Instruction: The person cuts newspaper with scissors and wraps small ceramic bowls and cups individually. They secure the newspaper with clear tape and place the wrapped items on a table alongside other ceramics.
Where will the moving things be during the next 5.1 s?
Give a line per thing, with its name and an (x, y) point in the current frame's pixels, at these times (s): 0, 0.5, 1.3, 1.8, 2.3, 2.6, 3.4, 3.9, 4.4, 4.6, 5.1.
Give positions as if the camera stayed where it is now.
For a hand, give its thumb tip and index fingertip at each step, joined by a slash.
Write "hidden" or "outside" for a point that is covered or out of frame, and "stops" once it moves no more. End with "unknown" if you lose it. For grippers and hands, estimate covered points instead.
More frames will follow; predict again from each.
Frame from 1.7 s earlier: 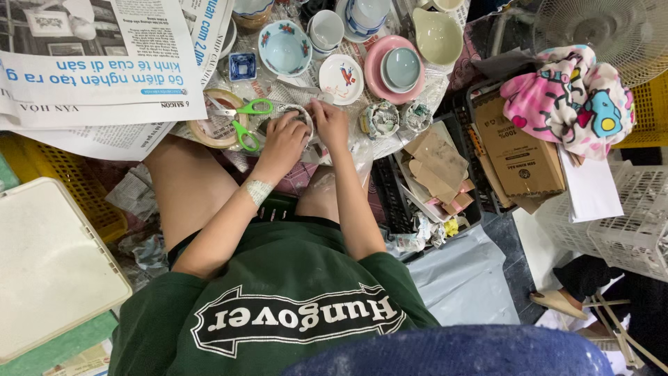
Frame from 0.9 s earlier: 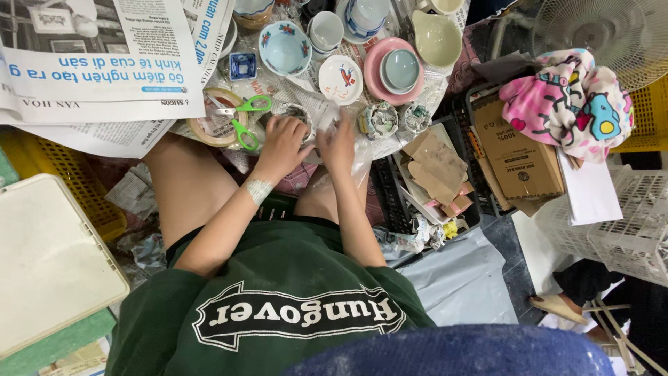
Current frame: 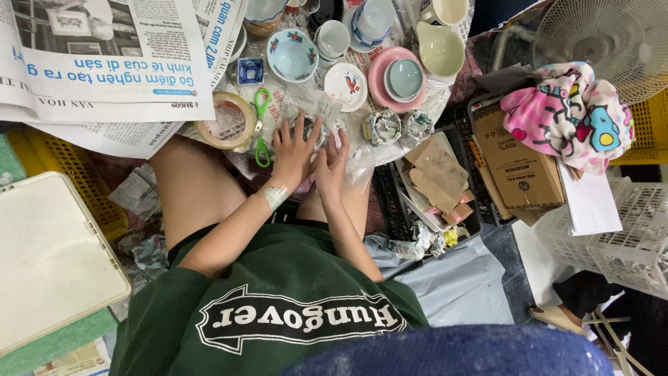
newspaper-wrapped small cup: (308, 133) (306, 147) (315, 134) (316, 139) (311, 139) (302, 136) (306, 141) (311, 143) (314, 143) stops
clear plastic wrap sheet: (316, 117) (306, 121) (308, 115) (312, 119) (310, 117) (304, 115) (305, 128) (309, 131) (315, 133) stops
left hand: (317, 153)/(318, 117) (304, 170)/(298, 126) (312, 151)/(293, 124) (302, 141)/(297, 125) (298, 138)/(296, 129) (292, 132)/(278, 86) (301, 131)/(298, 123) (297, 132)/(294, 118) (310, 132)/(305, 122) (314, 136)/(308, 124) (304, 144)/(298, 141)
right hand: (321, 153)/(340, 133) (321, 138)/(332, 120) (326, 135)/(329, 116) (326, 134)/(333, 121) (318, 134)/(326, 112) (303, 139)/(300, 112) (321, 140)/(306, 117) (331, 131)/(322, 123) (321, 136)/(317, 123) (316, 131)/(321, 126) (325, 127)/(328, 123)

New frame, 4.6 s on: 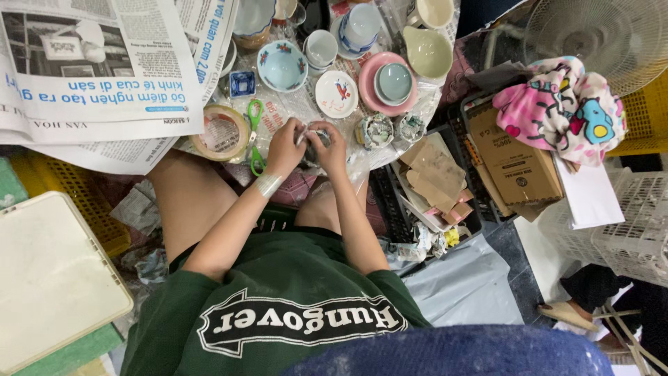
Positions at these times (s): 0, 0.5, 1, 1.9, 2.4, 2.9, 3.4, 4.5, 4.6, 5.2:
newspaper-wrapped small cup: (311, 145) (311, 144) (309, 145) (295, 130) (303, 132) (306, 134) (301, 127) (307, 139) (308, 140) (298, 152)
clear plastic wrap sheet: (310, 137) (306, 137) (304, 136) (299, 120) (310, 134) (309, 140) (311, 148) (318, 134) (317, 135) (301, 145)
left hand: (307, 138)/(300, 127) (297, 147)/(292, 144) (301, 149)/(296, 148) (290, 139)/(283, 104) (292, 133)/(298, 97) (297, 133)/(290, 106) (295, 139)/(282, 108) (322, 150)/(298, 124) (322, 147)/(295, 122) (311, 154)/(297, 130)
right hand: (309, 134)/(313, 128) (317, 129)/(320, 125) (316, 127)/(319, 123) (313, 113)/(313, 105) (299, 172)/(302, 148) (321, 152)/(331, 139) (307, 161)/(322, 138) (327, 135)/(329, 120) (326, 134)/(324, 122) (311, 139)/(309, 131)

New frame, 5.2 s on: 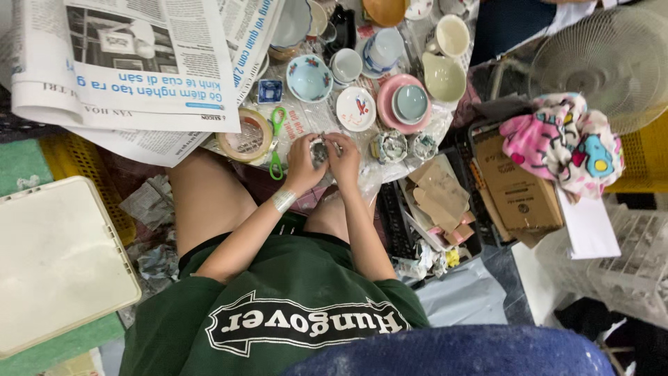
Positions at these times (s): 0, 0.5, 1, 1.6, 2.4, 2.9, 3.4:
newspaper-wrapped small cup: (319, 153) (307, 158) (310, 158) (310, 158) (310, 158) hidden hidden
roll of clear yellowish tape: (244, 135) (238, 134) (282, 151) (287, 169) (243, 150) (231, 146) (255, 146)
clear plastic wrap sheet: (320, 147) (308, 161) (313, 165) (313, 165) (313, 165) hidden hidden
left hand: (327, 157)/(315, 133) (262, 158)/(250, 142) (276, 189)/(280, 170) (293, 178)/(294, 161) (229, 162)/(229, 156) (236, 130)/(228, 113) (281, 142)/(277, 139)
right hand: (329, 142)/(328, 135) (314, 143)/(310, 134) (311, 136)/(302, 122) (317, 146)/(318, 148) (274, 106)/(273, 109) (248, 119)/(251, 92) (316, 129)/(282, 90)

